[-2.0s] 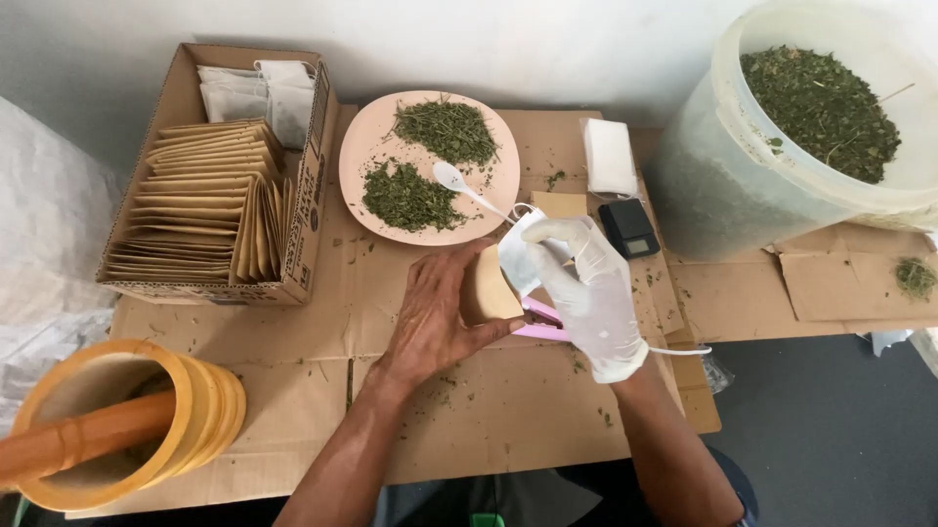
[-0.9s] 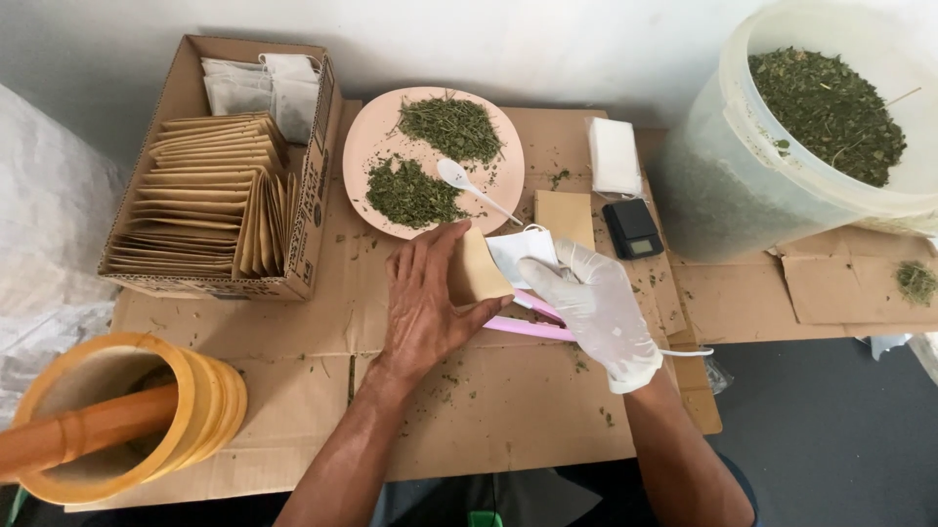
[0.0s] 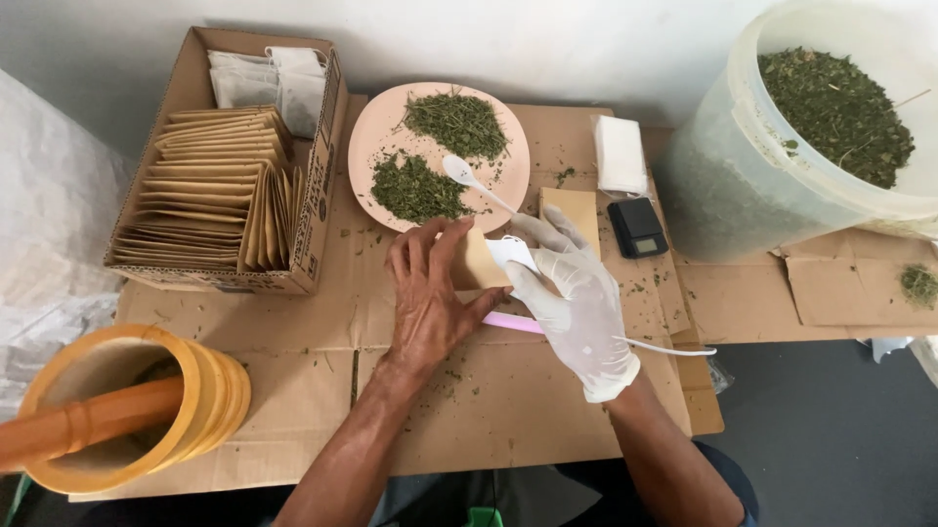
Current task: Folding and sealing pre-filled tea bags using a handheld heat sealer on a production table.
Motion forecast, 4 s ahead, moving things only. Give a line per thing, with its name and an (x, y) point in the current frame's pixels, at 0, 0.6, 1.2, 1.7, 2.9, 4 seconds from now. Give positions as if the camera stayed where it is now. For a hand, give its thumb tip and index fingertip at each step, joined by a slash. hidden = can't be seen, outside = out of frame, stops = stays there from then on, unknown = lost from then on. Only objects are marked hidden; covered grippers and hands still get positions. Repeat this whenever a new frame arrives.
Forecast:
brown paper sachet: (478, 262) (487, 275) (496, 251) (507, 267) (489, 264) (490, 297)
left hand: (502, 291)/(470, 221) (505, 302)/(482, 242) (499, 287)/(415, 190) (459, 274)/(462, 255) (451, 283)/(461, 280) (503, 280)/(504, 274)
right hand: (503, 267)/(502, 257) (484, 310)/(482, 291) (508, 279)/(493, 254) (511, 293)/(487, 264) (508, 301)/(490, 267) (511, 288)/(519, 273)

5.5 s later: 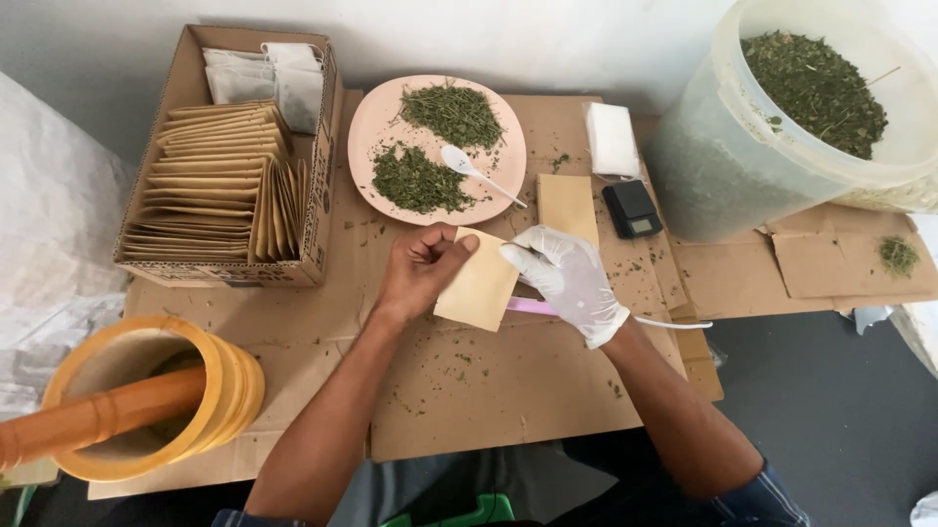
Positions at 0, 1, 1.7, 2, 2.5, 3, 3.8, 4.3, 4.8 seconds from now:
brown paper sachet: (479, 280) (466, 270) (488, 284) (489, 272) (487, 263) (500, 277) (504, 296) (504, 313) (493, 321)
pink handheld heat sealer: (535, 305) (537, 297) (564, 278) (581, 258) (559, 274) (574, 250) stops
left hand: (466, 245)/(467, 249) (453, 241)/(460, 244) (474, 256)/(479, 228) (472, 253)/(488, 239) (449, 237)/(470, 236) (464, 248)/(482, 249) (500, 273)/(487, 278) (495, 278)/(497, 254) (488, 276)/(494, 264)
right hand: (490, 256)/(499, 265) (537, 323)/(546, 282) (557, 303)/(565, 263) (569, 284)/(585, 250) (546, 299)/(555, 254) (492, 280)/(499, 260) (510, 274)/(509, 256) (511, 281)/(507, 261) (518, 295)/(513, 272)

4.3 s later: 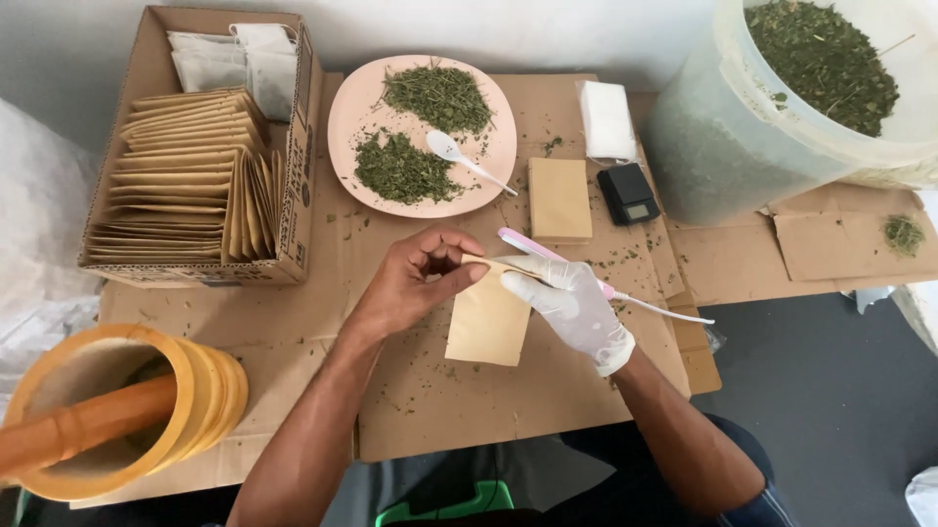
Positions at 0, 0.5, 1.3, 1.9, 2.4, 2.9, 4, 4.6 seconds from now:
brown paper sachet: (491, 312) (479, 320) (491, 282) (483, 269) (477, 256) (487, 265) stops
pink handheld heat sealer: (545, 256) (545, 256) (560, 267) (567, 273) (603, 247) (582, 248) (561, 239) (556, 233)
left hand: (480, 275)/(482, 250) (472, 274)/(479, 261) (475, 263)/(487, 245) (468, 255)/(477, 244) (452, 241)/(463, 239) (467, 250)/(477, 248) (466, 252)/(479, 236) (484, 258)/(495, 225)
right hand: (497, 277)/(493, 256) (506, 291)/(501, 267) (522, 262)/(520, 238) (560, 303)/(572, 256) (585, 283)/(596, 235) (541, 285)/(553, 235) (531, 272)/(542, 237) (531, 266)/(533, 233)

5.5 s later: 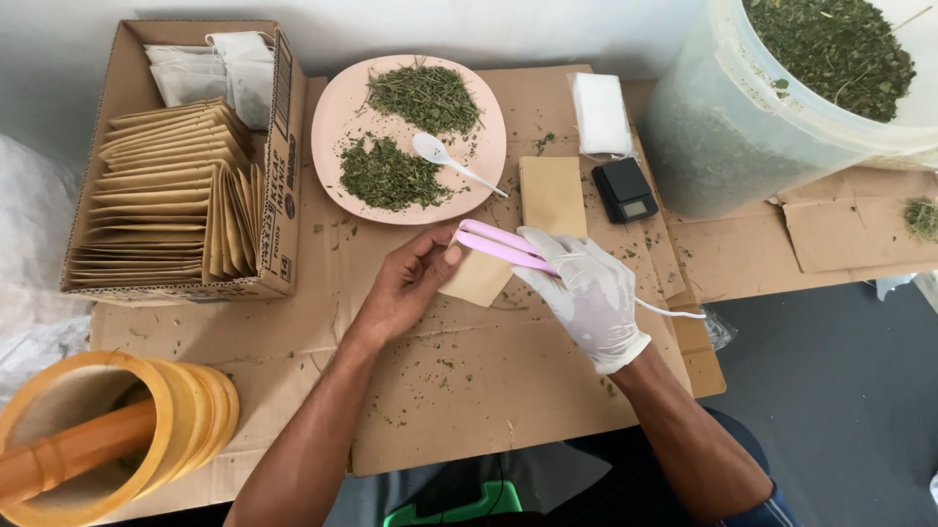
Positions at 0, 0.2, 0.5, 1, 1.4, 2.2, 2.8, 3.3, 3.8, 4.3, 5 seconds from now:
left hand: (455, 250)/(470, 226) (460, 255)/(464, 214) (469, 266)/(462, 212) (476, 278)/(465, 229) (483, 283)/(469, 256) (478, 281)/(468, 263) (471, 260)/(476, 259) (468, 266)/(468, 221) (470, 271)/(469, 226) (468, 272)/(468, 228) (445, 243)/(470, 248)
right hand: (519, 265)/(522, 236) (517, 271)/(524, 239) (509, 281)/(513, 245) (514, 275)/(504, 255) (515, 277)/(500, 265) (516, 274)/(503, 260) (513, 270)/(518, 234) (510, 268)/(508, 235) (509, 272)/(505, 241) (507, 271)/(504, 240) (513, 269)/(518, 233)

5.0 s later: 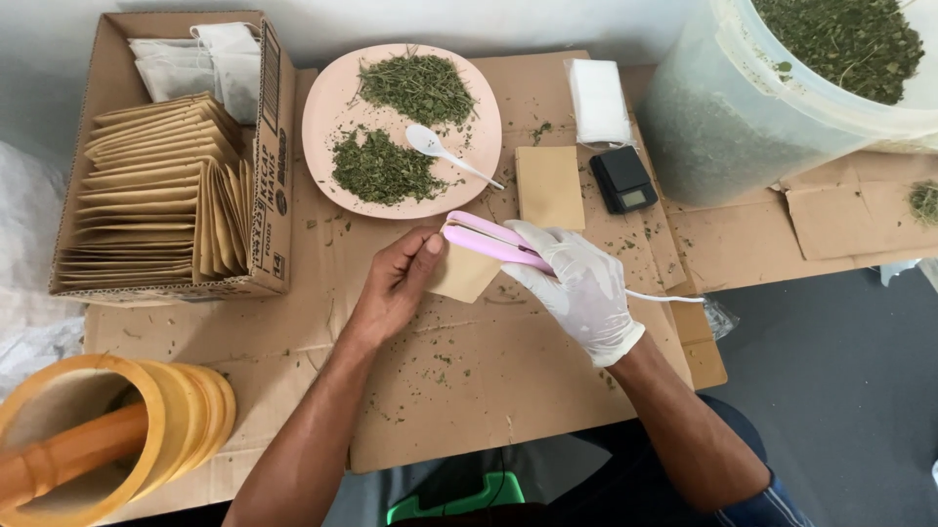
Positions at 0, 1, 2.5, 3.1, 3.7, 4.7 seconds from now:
brown paper sachet: (465, 269) (468, 269) (458, 282) (462, 280) (456, 276) (415, 236)
pink handheld heat sealer: (500, 244) (498, 247) (482, 269) (482, 266) (501, 249) (510, 272)
left hand: (437, 239)/(463, 243) (435, 240)/(455, 221) (465, 282)/(466, 243) (467, 284)/(468, 235) (440, 245)/(449, 233) (378, 217)/(386, 210)
right hand: (508, 264)/(512, 227) (506, 266)/(511, 231) (494, 282)/(495, 251) (496, 281)/(498, 248) (504, 270)/(512, 232) (516, 300)/(518, 252)

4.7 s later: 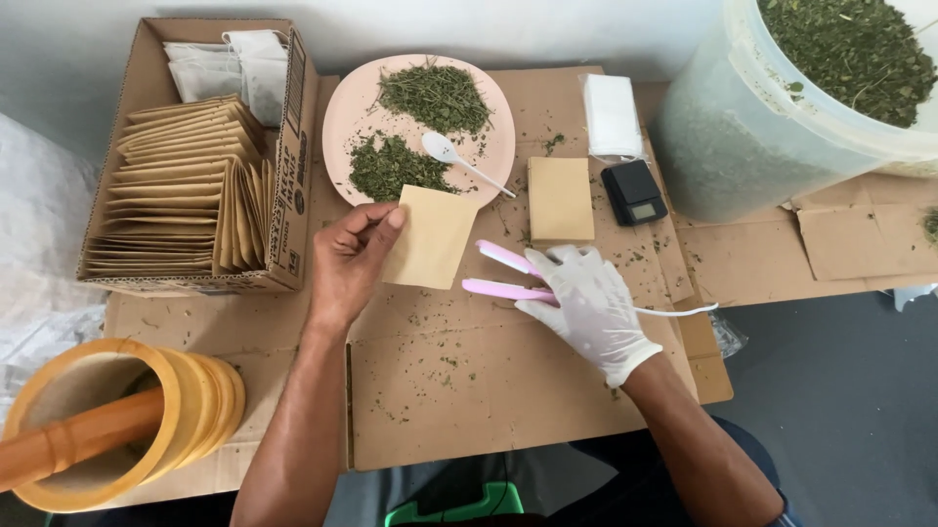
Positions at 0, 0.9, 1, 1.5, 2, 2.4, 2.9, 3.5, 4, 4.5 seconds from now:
brown paper sachet: (429, 237) (439, 227) (439, 228) (312, 171) (362, 141) (429, 167) (452, 209) hidden hidden (187, 61)
left hand: (395, 218)/(403, 211) (391, 210)/(403, 209) (387, 213)/(399, 208) (255, 157)/(271, 170) (295, 136)/(322, 135) (367, 169)/(383, 160) (390, 164)/(347, 108) (443, 220)/(447, 218) unknown
right hand: (525, 306)/(528, 259) (512, 244)/(501, 224) (510, 232)/(498, 214) (516, 248)/(500, 242) (484, 192)/(479, 171) (489, 186)/(488, 175) (486, 200)/(491, 193) (470, 210)/(487, 208) (600, 226)/(584, 202) (590, 274)/(578, 255)

